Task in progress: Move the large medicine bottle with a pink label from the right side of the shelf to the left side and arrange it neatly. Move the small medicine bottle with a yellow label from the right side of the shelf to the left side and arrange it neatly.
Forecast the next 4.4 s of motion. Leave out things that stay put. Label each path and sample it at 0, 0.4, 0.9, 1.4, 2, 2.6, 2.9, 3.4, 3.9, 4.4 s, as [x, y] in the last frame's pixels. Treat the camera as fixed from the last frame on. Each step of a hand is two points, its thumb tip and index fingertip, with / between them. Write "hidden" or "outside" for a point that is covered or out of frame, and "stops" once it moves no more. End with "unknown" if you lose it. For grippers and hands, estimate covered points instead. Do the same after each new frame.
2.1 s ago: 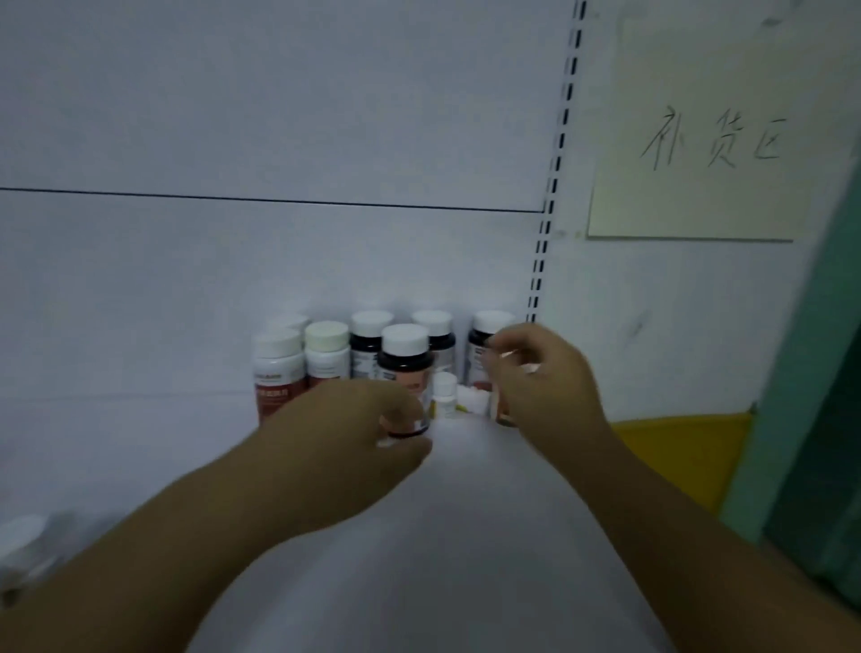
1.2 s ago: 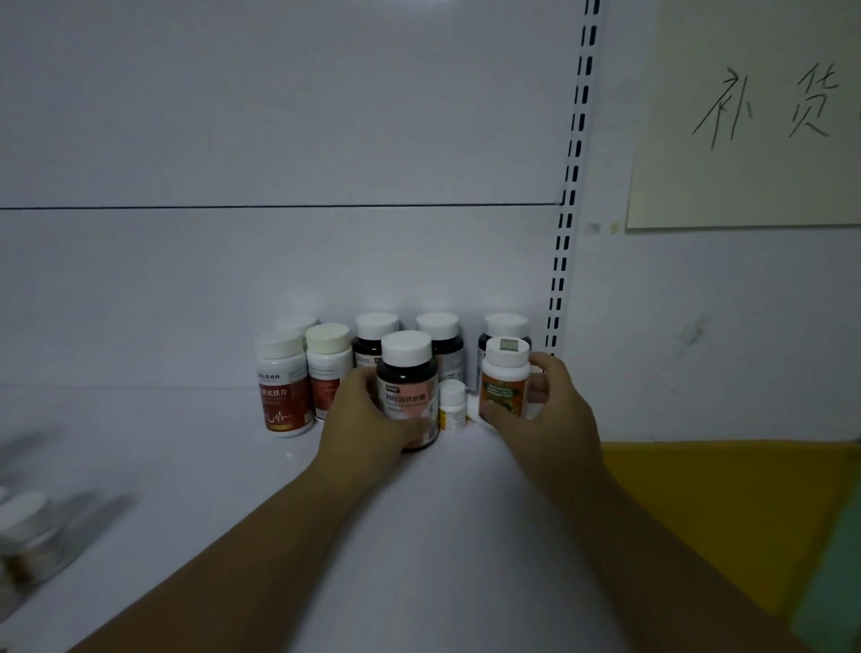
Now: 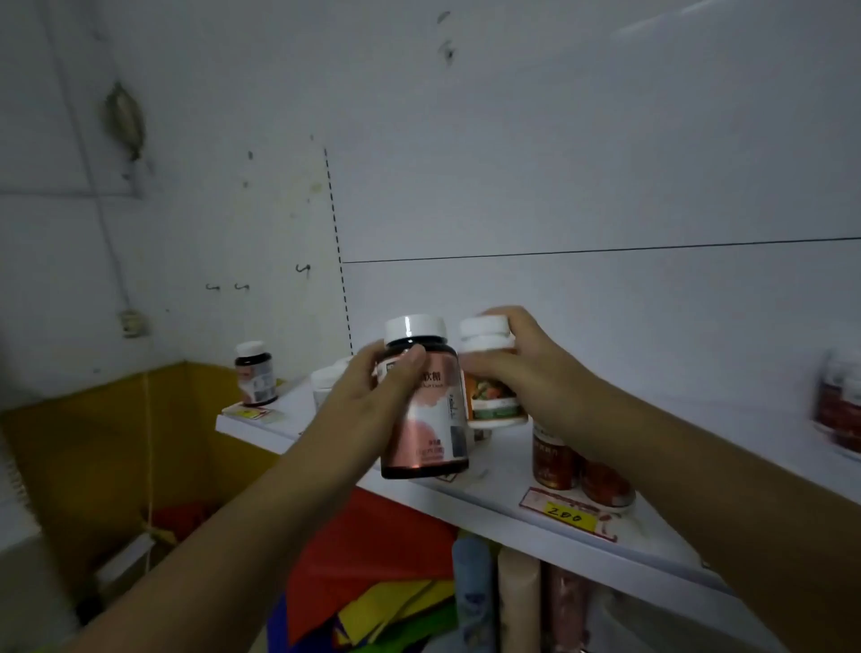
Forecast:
large dark bottle with pink label: [422, 399] [381, 328] [355, 314] [292, 311] [266, 374] stops
white bottle with green and orange label: [491, 373] [440, 304] [453, 367] [330, 359] hidden hidden hidden hidden hidden hidden
left hand: [419, 352]/[424, 336] [386, 304]/[392, 290] [357, 302]/[379, 290] [294, 300]/[303, 286] [222, 327]/[251, 346] [307, 311]/[328, 301] [451, 359]/[476, 343] outside outside outside
right hand: [458, 344]/[462, 325] [429, 249]/[438, 294] [441, 344]/[468, 353] [297, 282]/[319, 283] [257, 356]/[280, 352] [317, 341]/[345, 314] [435, 390]/[474, 347] outside outside outside

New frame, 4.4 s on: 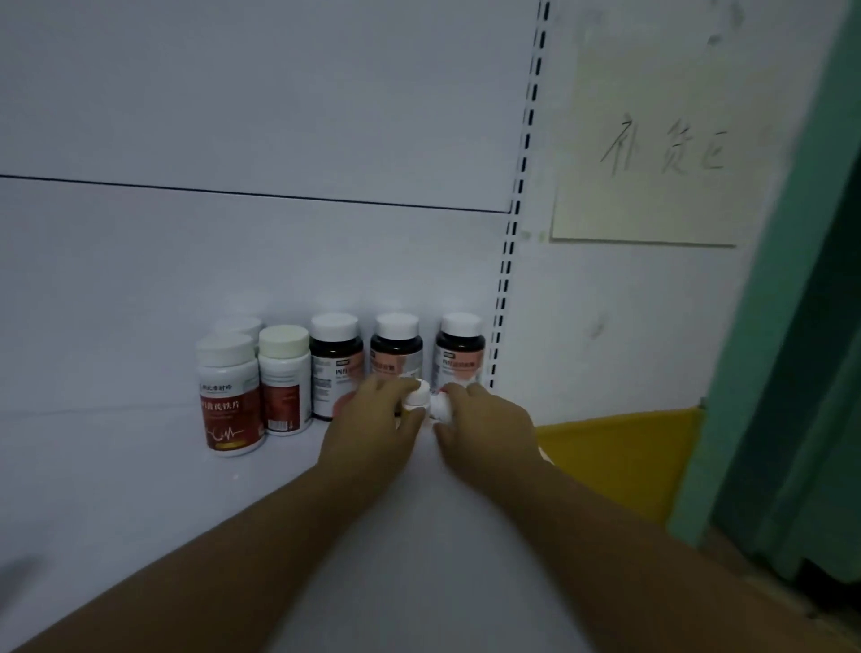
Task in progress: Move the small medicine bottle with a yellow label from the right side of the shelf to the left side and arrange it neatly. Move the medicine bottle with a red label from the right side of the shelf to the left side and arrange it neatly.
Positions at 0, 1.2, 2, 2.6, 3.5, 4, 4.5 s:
small white bottle with yellow label: [416, 401] [91, 400] outside hidden hidden hidden hidden
small white bottle with yellow label: [440, 407] [167, 420] outside outside stops
white bottle with red label: [230, 394] [230, 394] [230, 394] [231, 397] hidden hidden outside
red label bottle with cream cap: [285, 380] [285, 380] [285, 380] [284, 381] outside hidden outside
left hand: [420, 402]/[419, 374] [104, 346]/[104, 354] outside [226, 358]/[231, 306] unknown
right hand: [429, 414]/[440, 385] [155, 361]/[176, 390] outside/[1, 519] [267, 357]/[283, 324] outside unknown

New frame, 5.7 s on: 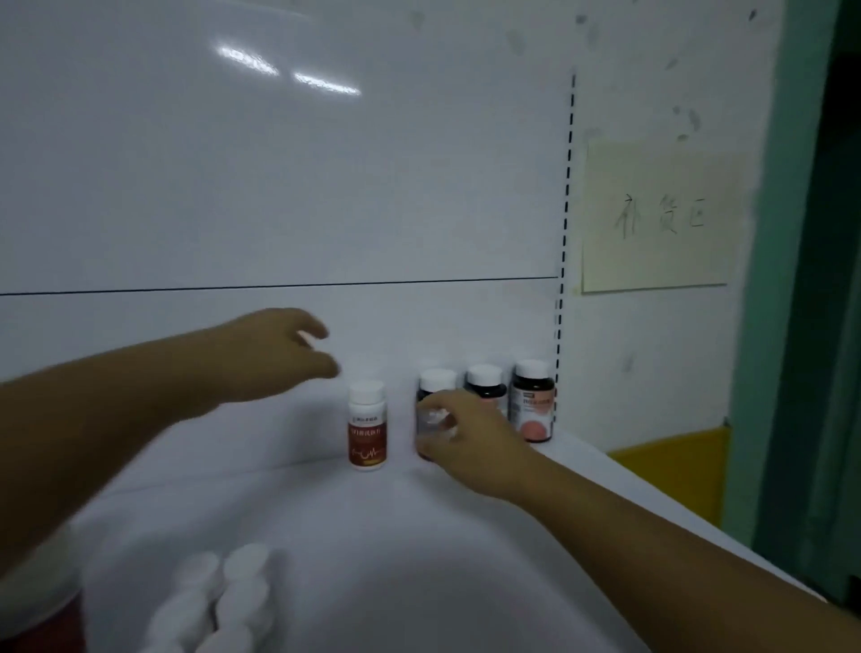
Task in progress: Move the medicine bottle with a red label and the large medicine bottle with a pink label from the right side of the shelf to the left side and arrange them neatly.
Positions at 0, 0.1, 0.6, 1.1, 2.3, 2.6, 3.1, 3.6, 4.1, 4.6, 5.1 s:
white bottle with red label: [366, 425] [366, 425] [369, 422] [384, 420] [385, 394] [382, 364] hidden hidden hidden hidden hidden
large dark bottle with pink label: [436, 412] [436, 412] [443, 415] [429, 418] [461, 392] [442, 365] outside hidden hidden hidden hidden
left hand: [341, 364]/[335, 339] [383, 347]/[354, 313] [398, 447]/[336, 419] [409, 433]/[355, 415] [426, 415]/[399, 404] [400, 357]/[409, 348] unknown
right hand: [415, 435]/[416, 402] [446, 404]/[446, 374] [426, 379]/[441, 368] [408, 394]/[410, 368] [432, 346]/[439, 334] [418, 298]/[419, 296] unknown

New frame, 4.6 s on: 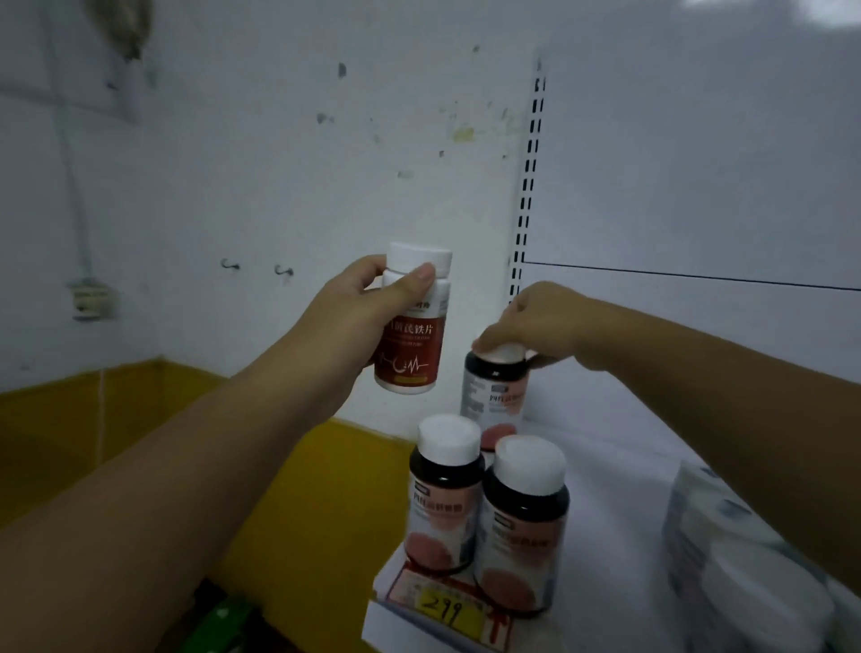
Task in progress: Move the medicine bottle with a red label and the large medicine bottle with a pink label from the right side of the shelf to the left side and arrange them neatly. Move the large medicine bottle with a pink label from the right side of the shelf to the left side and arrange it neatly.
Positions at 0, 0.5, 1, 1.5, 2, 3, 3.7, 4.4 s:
white bottle with red label: [412, 319] [436, 326] [839, 332] hidden outside outside hidden hidden
large dark bottle with pink label: [494, 394] [480, 436] hidden hidden hidden hidden hidden hidden
left hand: [425, 268]/[424, 265] [448, 285]/[460, 280] outside unknown
right hand: [472, 345]/[497, 343] [451, 404]/[487, 405] outside unknown

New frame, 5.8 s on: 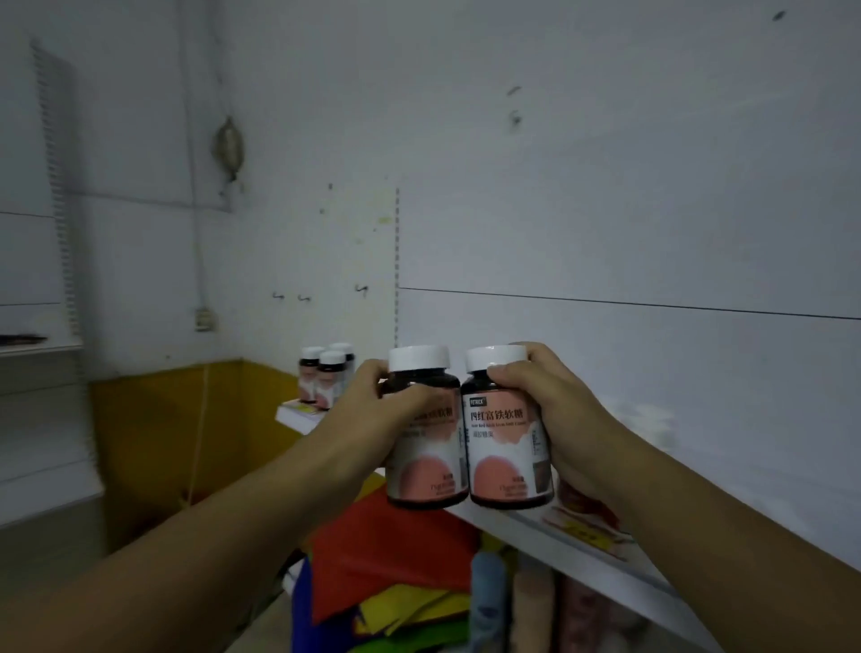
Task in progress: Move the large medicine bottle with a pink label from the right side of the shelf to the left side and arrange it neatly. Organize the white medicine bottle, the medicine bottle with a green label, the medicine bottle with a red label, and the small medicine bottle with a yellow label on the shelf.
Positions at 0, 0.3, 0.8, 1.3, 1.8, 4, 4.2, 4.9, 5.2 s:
large dark bottle with pink label: [424, 428] [340, 412] [309, 306] [319, 298] [359, 346] stops
large dark bottle with pink label: [507, 428] [398, 404] [374, 310] [361, 340] [359, 357] [357, 370] stops
left hand: [446, 389]/[429, 365] [346, 350]/[356, 351] [314, 276]/[318, 276] [318, 276]/[319, 271] [361, 343]/[369, 341] [323, 334]/[341, 339] [293, 302]/[304, 294] [375, 384]/[393, 358] [376, 386]/[393, 362]
right hand: [486, 368]/[485, 363] [372, 336]/[374, 368] [346, 273]/[361, 286] [348, 320]/[362, 322] [342, 352]/[356, 358] [348, 319]/[368, 327] [352, 319]/[374, 326] [397, 363]/[429, 376] [407, 373]/[426, 376]

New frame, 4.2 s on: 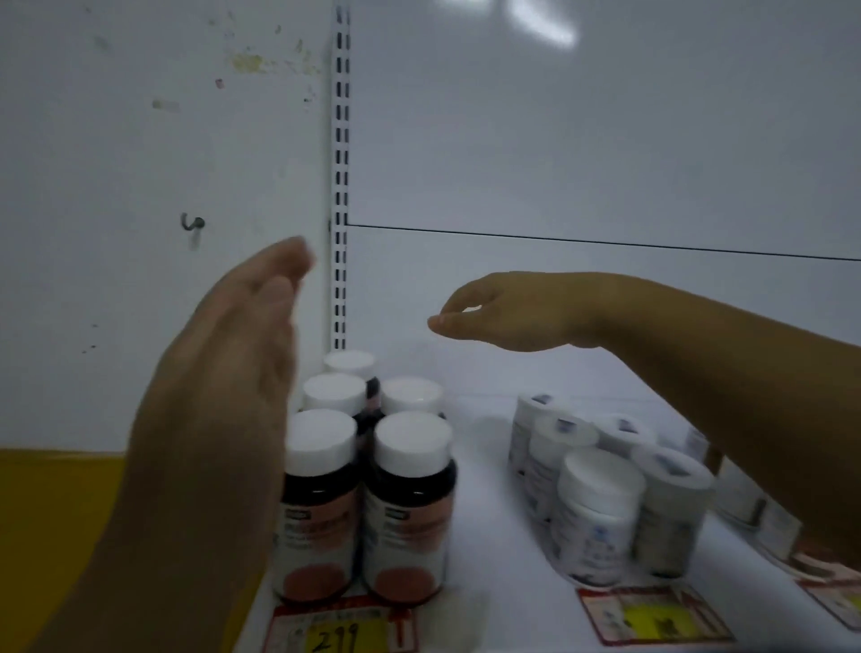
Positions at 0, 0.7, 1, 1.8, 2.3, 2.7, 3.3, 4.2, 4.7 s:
white bottle with white label: [535, 428] [535, 428] [535, 428] [535, 428] [543, 403] [548, 404] [555, 407] stops
left hand: [279, 277]/[307, 239] [683, 494]/[590, 397] [667, 495]/[610, 411] [534, 407]/[587, 430] [535, 410]/[583, 428] unknown
right hand: [425, 313]/[435, 320] [692, 418]/[616, 410] [670, 431]/[619, 414] [549, 361]/[536, 352] [536, 385]/[537, 382] [769, 331]/[727, 331] [857, 433]/[765, 439] [712, 401]/[713, 428] [707, 402]/[730, 437]

